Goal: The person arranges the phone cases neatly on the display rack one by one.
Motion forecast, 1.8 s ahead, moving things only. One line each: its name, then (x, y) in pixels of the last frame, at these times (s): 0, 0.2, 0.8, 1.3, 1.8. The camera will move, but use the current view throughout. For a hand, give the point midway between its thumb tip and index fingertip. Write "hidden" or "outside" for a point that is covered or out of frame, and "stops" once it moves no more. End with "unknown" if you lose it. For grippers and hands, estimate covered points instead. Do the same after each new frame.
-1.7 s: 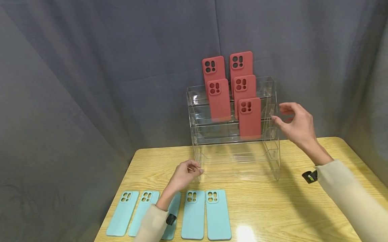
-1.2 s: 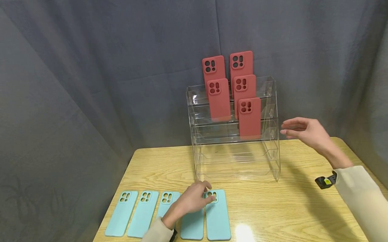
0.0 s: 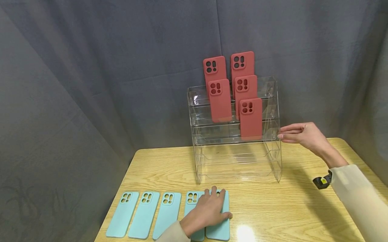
left hand: (227, 197) (228, 198) (230, 198) (232, 189) unknown

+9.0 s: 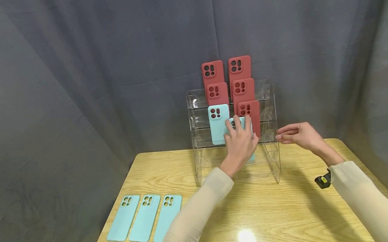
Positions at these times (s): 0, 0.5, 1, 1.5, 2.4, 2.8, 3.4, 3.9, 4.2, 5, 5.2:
light blue phone case: (242, 140) (249, 139) stops
light blue phone case: (169, 218) (169, 218) (169, 218) (169, 218) (169, 218) (169, 218) (169, 218) (169, 218) (169, 218) (187, 199) (195, 187)
left hand: (249, 123) (258, 124) (258, 129) (254, 128) (216, 151) (199, 173) (183, 195) (183, 200) (183, 200) (197, 179) (203, 167)

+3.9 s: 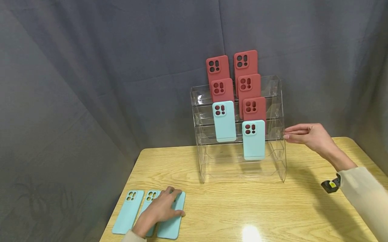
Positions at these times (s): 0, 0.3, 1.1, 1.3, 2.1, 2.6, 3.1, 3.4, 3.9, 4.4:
light blue phone case: (172, 214) (172, 215) (190, 197) (198, 185) (225, 139) (226, 138) (226, 142) stops
left hand: (186, 197) (187, 197) (200, 177) (207, 165) (229, 127) (232, 125) (233, 130) (233, 130) (224, 134) (194, 161)

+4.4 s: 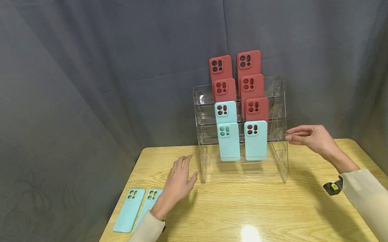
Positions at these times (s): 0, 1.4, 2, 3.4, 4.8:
light blue phone case: (150, 211) (152, 212) (162, 201) (247, 147) (261, 160)
left hand: (195, 161) (167, 191) (176, 178) (254, 130) (264, 143)

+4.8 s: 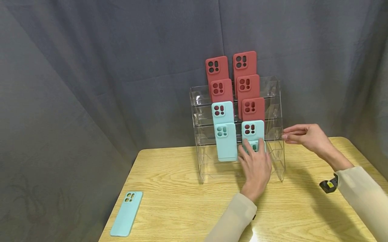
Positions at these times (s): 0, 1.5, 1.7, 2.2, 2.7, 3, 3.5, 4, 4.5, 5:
light blue phone case: (127, 213) (127, 213) (127, 213) (127, 213) (128, 214) (129, 212) (151, 201) (186, 182) (212, 163) (225, 154)
left hand: (260, 142) (182, 172) (164, 176) (146, 190) (142, 192) (144, 190) (162, 179) (191, 162) (215, 146) (230, 140)

